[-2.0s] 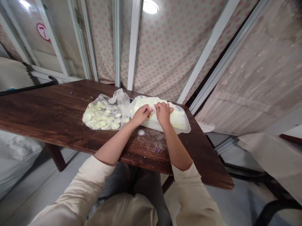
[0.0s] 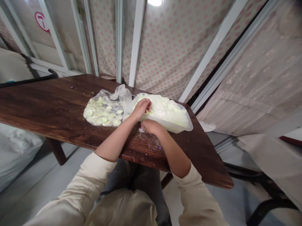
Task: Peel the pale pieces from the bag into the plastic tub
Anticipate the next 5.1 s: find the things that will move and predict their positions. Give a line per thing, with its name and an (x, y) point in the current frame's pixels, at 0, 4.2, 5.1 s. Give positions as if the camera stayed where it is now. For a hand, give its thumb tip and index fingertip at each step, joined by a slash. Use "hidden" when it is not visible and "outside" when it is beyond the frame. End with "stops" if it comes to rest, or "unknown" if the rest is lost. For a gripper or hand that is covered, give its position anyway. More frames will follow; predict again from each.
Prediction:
stack of pale petal pieces: hidden (111, 90) (155, 107)
left hand: (149, 100)/(150, 105) (107, 90)/(110, 91) (157, 108)/(154, 111)
right hand: (143, 129)/(144, 131) (159, 106)/(168, 99) (157, 104)/(158, 109)

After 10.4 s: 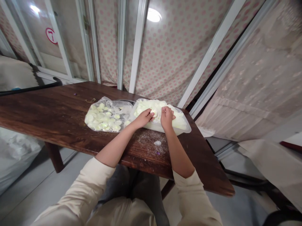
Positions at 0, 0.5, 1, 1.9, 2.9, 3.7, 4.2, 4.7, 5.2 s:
stack of pale petal pieces: (154, 114) (154, 114) (155, 114) (155, 113) (164, 97) (163, 97) stops
left hand: (155, 113)/(152, 117) (155, 113)/(152, 117) (156, 114)/(153, 118) (156, 111)/(154, 116) (165, 96)/(164, 93) (166, 95)/(161, 100) (166, 97)/(162, 102) (165, 95)/(161, 101) (164, 97)/(159, 102)
right hand: (163, 108)/(160, 111) (162, 109)/(161, 113) (157, 110)/(157, 114) (163, 108)/(162, 113) (167, 92)/(167, 98) (174, 93)/(174, 99) (164, 95)/(165, 100) (167, 94)/(167, 99) (171, 95)/(171, 99)

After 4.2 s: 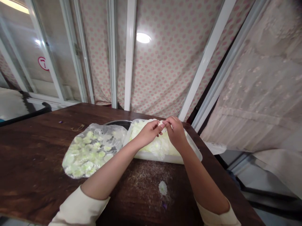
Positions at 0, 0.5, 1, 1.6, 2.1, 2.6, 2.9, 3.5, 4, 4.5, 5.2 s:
left hand: (166, 125)/(162, 130) (164, 123)/(160, 129) (163, 124)/(157, 130) (163, 126)/(159, 130) (163, 125)/(160, 130) (159, 121)/(157, 128) (159, 121)/(157, 128) (161, 124)/(158, 129) (164, 126)/(163, 129) (161, 129)/(158, 131) (168, 129)/(159, 130)
right hand: (163, 121)/(165, 127) (167, 120)/(167, 125) (171, 118)/(172, 123) (170, 119)/(171, 124) (165, 121)/(167, 127) (167, 120)/(172, 118) (170, 118)/(175, 119) (167, 120)/(169, 118) (164, 121)/(167, 119) (163, 124)/(163, 129) (163, 124)/(164, 129)

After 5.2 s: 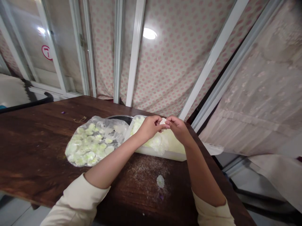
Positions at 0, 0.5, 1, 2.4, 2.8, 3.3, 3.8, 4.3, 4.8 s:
left hand: (171, 125)/(161, 126) (168, 121)/(162, 126) (167, 122)/(164, 124) (169, 120)/(159, 125) (169, 120)/(163, 125) (169, 121)/(165, 126) (169, 122)/(161, 127) (168, 120)/(165, 125) (163, 115)/(163, 119)
right hand: (166, 121)/(167, 125) (172, 117)/(173, 125) (168, 118)/(169, 123) (169, 118)/(170, 124) (176, 116)/(172, 117) (176, 115)/(174, 120) (171, 117)/(171, 123) (171, 117)/(170, 123) (164, 120)/(164, 127)

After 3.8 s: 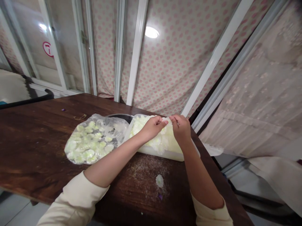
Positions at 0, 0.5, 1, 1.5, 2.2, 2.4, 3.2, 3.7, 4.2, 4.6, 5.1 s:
left hand: (169, 121)/(162, 126) (169, 119)/(166, 124) (164, 114)/(163, 118) (168, 119)/(162, 127) (167, 119)/(163, 125) (166, 120)/(163, 125) (166, 121)/(162, 125) (166, 120)/(163, 124) (165, 121)/(162, 125) (164, 122)/(161, 124) (160, 122)/(157, 118)
right hand: (172, 117)/(171, 123) (172, 116)/(171, 122) (165, 119)/(165, 126) (173, 117)/(172, 123) (169, 117)/(170, 126) (174, 116)/(172, 119) (172, 117)/(171, 122) (166, 118)/(166, 124) (169, 118)/(168, 125) stops

